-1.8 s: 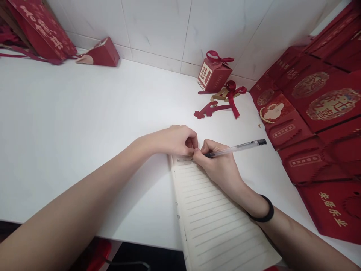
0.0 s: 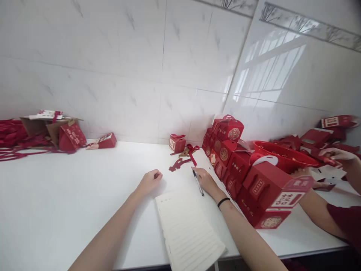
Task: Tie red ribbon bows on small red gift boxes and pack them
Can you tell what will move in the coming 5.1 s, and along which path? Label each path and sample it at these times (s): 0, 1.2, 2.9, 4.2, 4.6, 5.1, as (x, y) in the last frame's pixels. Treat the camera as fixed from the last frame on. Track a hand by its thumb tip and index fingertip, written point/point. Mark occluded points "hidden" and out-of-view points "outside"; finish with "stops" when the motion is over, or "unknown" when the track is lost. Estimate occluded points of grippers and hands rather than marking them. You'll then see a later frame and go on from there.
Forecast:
small red gift box with ribbon bow: (177, 143) (177, 143) (177, 143) (173, 165) (180, 170) (177, 173)
left hand: (161, 175)/(161, 180) (157, 184)/(157, 182) (152, 179)/(155, 176) (154, 162)/(155, 158) (169, 164)/(174, 158) (176, 174)/(177, 159)

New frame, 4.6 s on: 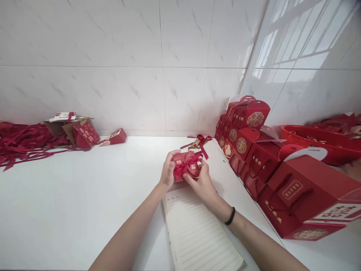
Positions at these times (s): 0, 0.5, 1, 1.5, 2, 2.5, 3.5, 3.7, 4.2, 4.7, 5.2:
left hand: (172, 160)/(179, 152) (180, 172)/(182, 154) (174, 166)/(181, 156) (178, 170)/(180, 156) (177, 170)/(181, 156) (184, 168)/(180, 156) (185, 168)/(182, 157) (184, 167)/(182, 158) (184, 167)/(182, 157) (183, 167)/(181, 157) (185, 171)/(185, 166)
right hand: (184, 173)/(196, 159) (182, 177)/(193, 163) (181, 178)/(192, 164) (182, 178)/(191, 165) (182, 178)/(191, 165) (185, 173)/(193, 161) (175, 180)/(178, 193) (177, 180)/(179, 194) (177, 180)/(179, 194) (182, 180)/(185, 190) (179, 186)/(184, 194)

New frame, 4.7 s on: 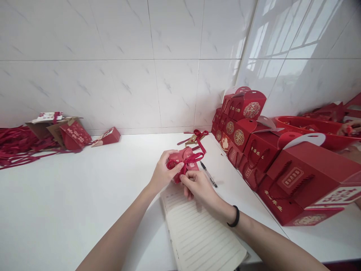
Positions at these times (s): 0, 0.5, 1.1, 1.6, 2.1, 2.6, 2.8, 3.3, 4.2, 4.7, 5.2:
left hand: (181, 163)/(179, 153) (184, 167)/(183, 162) (184, 166)/(184, 167) unknown
right hand: (181, 177)/(184, 186) (177, 183)/(184, 191) (176, 181)/(184, 190) (174, 183)/(183, 192) (173, 187)/(185, 199) (173, 190)/(183, 201) (172, 196)/(183, 205) (192, 159)/(202, 167) (190, 174)/(197, 179) (195, 185)/(201, 187) (192, 210)/(197, 211)

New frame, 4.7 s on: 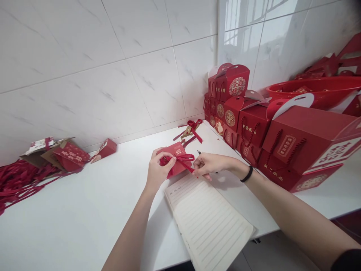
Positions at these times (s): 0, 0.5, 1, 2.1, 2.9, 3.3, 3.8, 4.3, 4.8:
right hand: (194, 177)/(201, 177) (193, 202)/(200, 201) (174, 186)/(176, 207) (180, 184)/(181, 189) (180, 184)/(182, 192) (180, 185)/(182, 193) (176, 197)/(180, 207) (186, 177)/(195, 185) (184, 176)/(191, 186)

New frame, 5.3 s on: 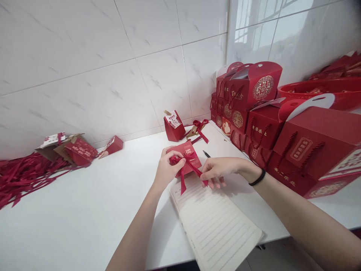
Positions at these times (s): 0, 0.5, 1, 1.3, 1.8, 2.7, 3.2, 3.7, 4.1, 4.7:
left hand: (183, 159)/(183, 158) (183, 160)/(183, 159) (188, 162)/(188, 162) (187, 161)/(187, 161) (186, 162)/(186, 161) (186, 161)/(186, 161) (178, 160)/(179, 155) (172, 159)/(171, 160) (171, 160)/(172, 161) (173, 162)/(173, 161)
right hand: (202, 181)/(206, 189) (196, 156)/(192, 153) (198, 155)/(197, 150) (198, 154)/(203, 156) (193, 151)/(203, 154) (192, 164)/(190, 138) (192, 176)/(190, 137) stops

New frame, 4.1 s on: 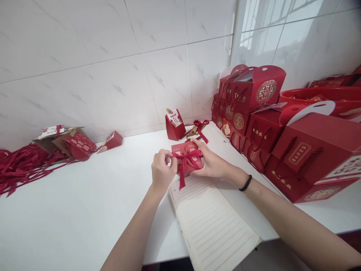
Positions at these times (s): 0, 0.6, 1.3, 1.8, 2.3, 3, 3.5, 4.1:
left hand: (171, 158)/(172, 159) (173, 160)/(173, 159) (172, 159)/(170, 157) (172, 159)/(171, 157) (174, 156)/(172, 155) (177, 152)/(174, 158) (177, 156)/(172, 154) (180, 156)/(179, 156)

